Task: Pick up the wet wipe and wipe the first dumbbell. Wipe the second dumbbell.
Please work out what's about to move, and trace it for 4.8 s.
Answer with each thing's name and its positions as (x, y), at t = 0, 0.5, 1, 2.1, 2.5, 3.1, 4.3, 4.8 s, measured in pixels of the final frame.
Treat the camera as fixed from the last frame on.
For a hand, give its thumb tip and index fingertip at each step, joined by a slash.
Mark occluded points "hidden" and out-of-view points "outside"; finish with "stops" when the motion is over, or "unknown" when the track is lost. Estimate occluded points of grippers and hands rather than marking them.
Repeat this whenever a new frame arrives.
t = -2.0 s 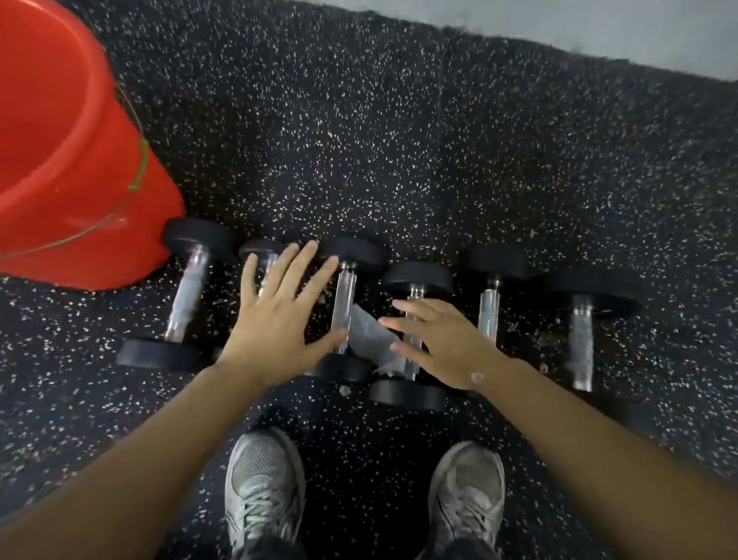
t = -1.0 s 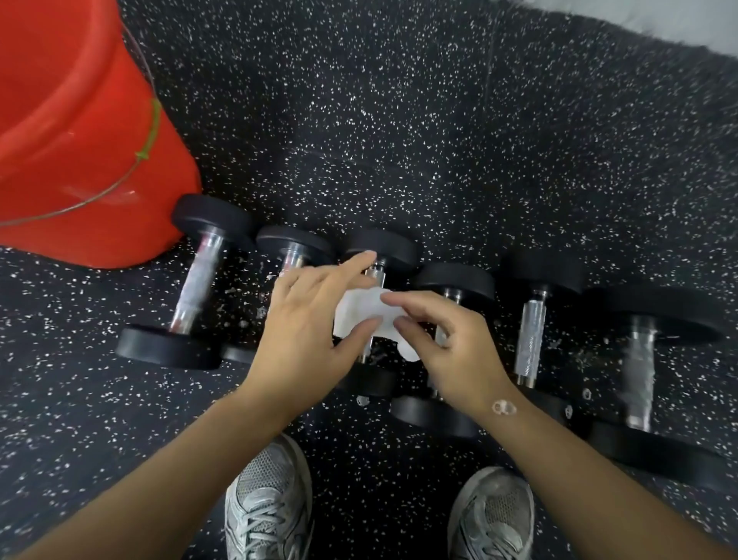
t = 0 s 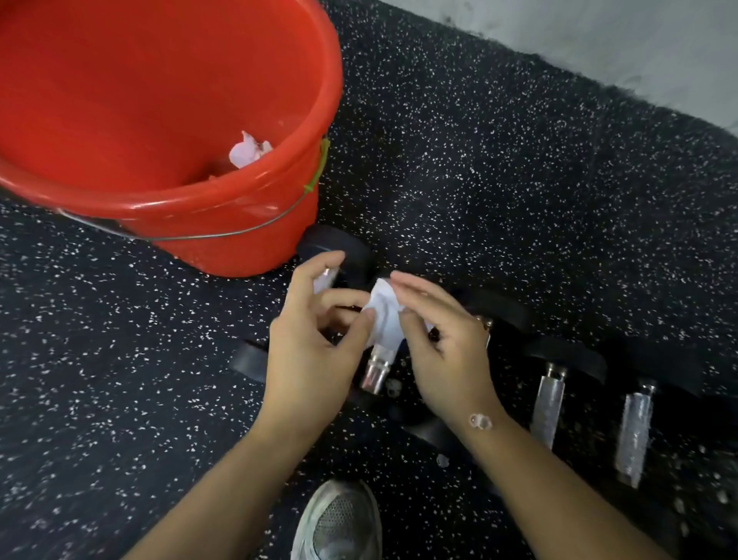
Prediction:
white wet wipe: (386, 312) (313, 315) (298, 323) (299, 306) (289, 330) (305, 294) (390, 330) (376, 369)
left hand: (371, 314)/(344, 262) (284, 318)/(256, 264) (283, 341)/(249, 298) (289, 357)/(247, 303) (290, 359)/(248, 305) (290, 360)/(251, 306) (380, 390)/(348, 334) (381, 392)/(341, 332)
right hand: (408, 308)/(389, 280) (336, 305)/(321, 283) (303, 324)/(287, 294) (308, 303)/(295, 270) (298, 330)/(272, 307) (315, 290)/(304, 260) (401, 323)/(395, 293) (373, 375)/(352, 352)

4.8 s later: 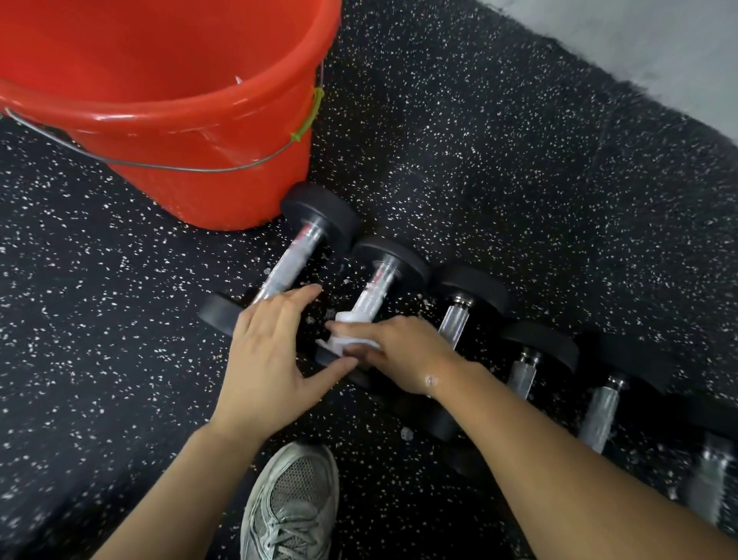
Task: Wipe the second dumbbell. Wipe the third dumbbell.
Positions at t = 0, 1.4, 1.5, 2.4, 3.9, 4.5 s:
white wet wipe: (349, 335) (359, 297) (351, 325) (358, 289) (445, 337) (439, 330)
left hand: (350, 356)/(316, 292) (352, 355)/(313, 290) (351, 355)/(314, 290) (353, 356)/(314, 289) (429, 394)/(406, 326) (436, 395)/(410, 326)
right hand: (345, 340)/(327, 316) (374, 294)/(360, 270) (356, 327)/(337, 304) (370, 288)/(363, 264) (442, 330)/(434, 299) (454, 326)/(445, 295)

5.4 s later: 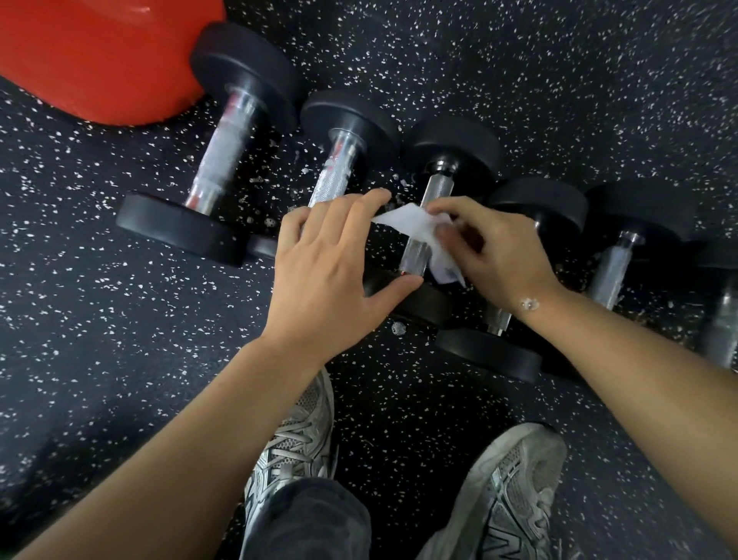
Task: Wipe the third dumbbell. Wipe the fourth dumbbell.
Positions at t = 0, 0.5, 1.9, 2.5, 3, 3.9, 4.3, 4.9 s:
white wet wipe: (424, 234) (413, 229) (437, 201) (430, 221) (440, 202) (419, 250) (521, 249) (524, 261)
left hand: (418, 272)/(377, 199) (417, 274)/(376, 200) (415, 276)/(376, 199) (415, 275)/(376, 198) (417, 274)/(375, 199) (424, 281)/(394, 189) (501, 313)/(471, 214) (532, 353)/(499, 232)
right hand: (441, 225)/(428, 205) (421, 215)/(415, 203) (433, 211)/(421, 194) (430, 235)/(415, 209) (446, 194)/(431, 170) (425, 267)/(403, 251) (535, 252)/(510, 231) (528, 271)/(508, 253)

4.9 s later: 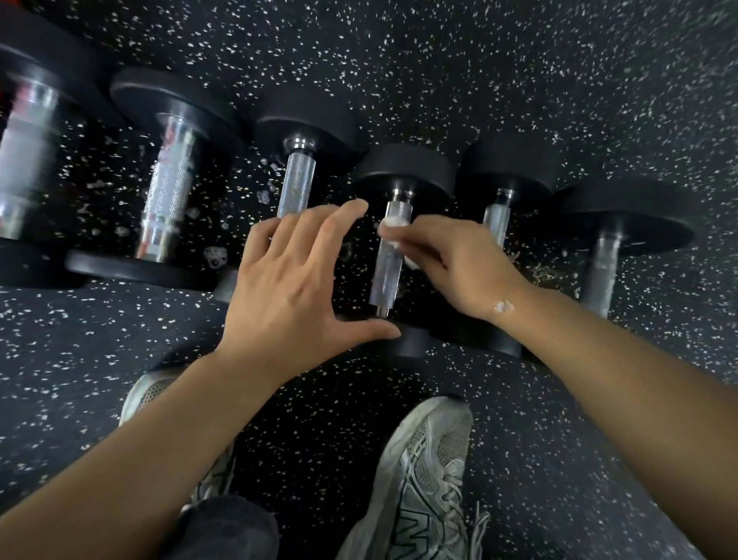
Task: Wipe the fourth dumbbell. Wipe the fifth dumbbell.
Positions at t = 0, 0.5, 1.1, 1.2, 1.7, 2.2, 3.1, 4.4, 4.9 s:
white wet wipe: (397, 233) (390, 253) (378, 295) (384, 286) (394, 230) (389, 255) (419, 270) (493, 253) (485, 270)
left hand: (401, 329)/(351, 206) (402, 328)/(350, 207) (402, 329)/(353, 206) (399, 327)/(352, 205) (402, 329)/(353, 206) (402, 328)/(352, 207) (411, 326)/(364, 207) (507, 339)/(474, 223) (509, 338)/(474, 223)
right hand: (399, 243)/(381, 227) (403, 250)/(372, 229) (409, 310)/(363, 300) (406, 293)/(365, 284) (399, 241)/(379, 224) (403, 250)/(369, 238) (416, 271)/(386, 243) (507, 254)/(485, 234) (494, 279)/(471, 265)

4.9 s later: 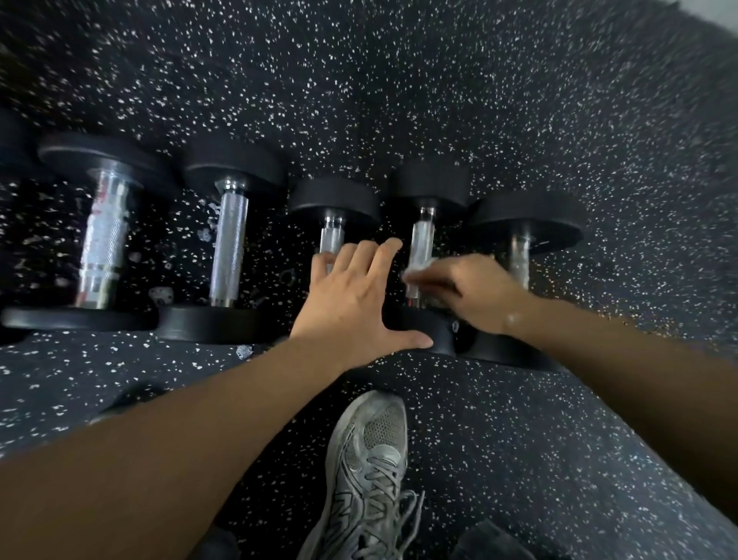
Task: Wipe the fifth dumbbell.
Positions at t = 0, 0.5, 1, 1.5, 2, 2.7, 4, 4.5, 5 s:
white wet wipe: (413, 281) (433, 241) (427, 227) (427, 258) (451, 288) (532, 280) (536, 255) (543, 311) (533, 262)
left hand: (433, 339)/(394, 241) (443, 334)/(399, 211) (451, 329)/(391, 236) (456, 325)/(393, 235) (463, 325)/(417, 235) (570, 344)/(511, 254) (562, 347)/(509, 259) (572, 344)/(507, 257) (569, 341)/(507, 261)
right hand: (420, 288)/(400, 277) (437, 235)/(417, 224) (432, 235)/(414, 232) (433, 260)/(409, 250) (449, 284)/(425, 269) (532, 276)/(513, 259) (539, 264)/(521, 244) (532, 299)/(509, 285) (534, 270)/(547, 264)

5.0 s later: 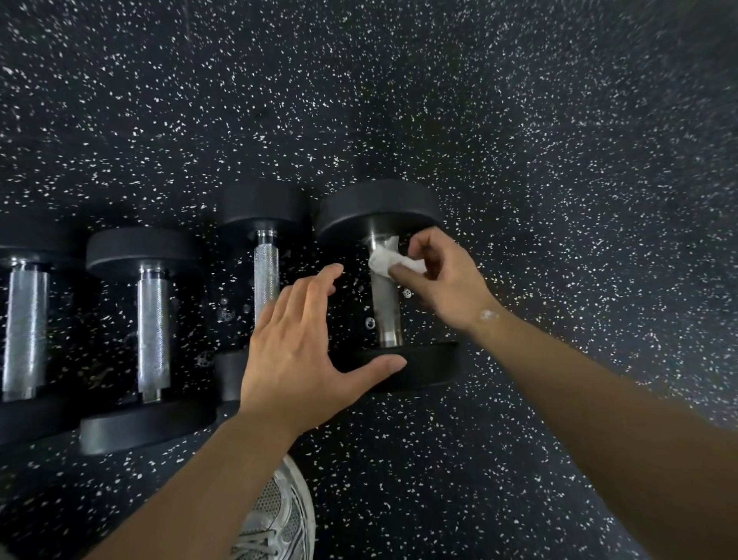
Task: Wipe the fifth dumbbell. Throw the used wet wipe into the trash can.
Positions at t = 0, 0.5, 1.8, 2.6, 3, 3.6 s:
white wet wipe: (392, 260) (387, 256) (386, 309) (374, 283) hidden hidden
left hand: (401, 352)/(340, 270) (403, 352)/(338, 269) (403, 356)/(342, 269) (335, 347)/(267, 213) unknown
right hand: (396, 269)/(408, 259) (402, 254)/(392, 251) (391, 304)/(374, 294) (384, 283)/(364, 255) unknown

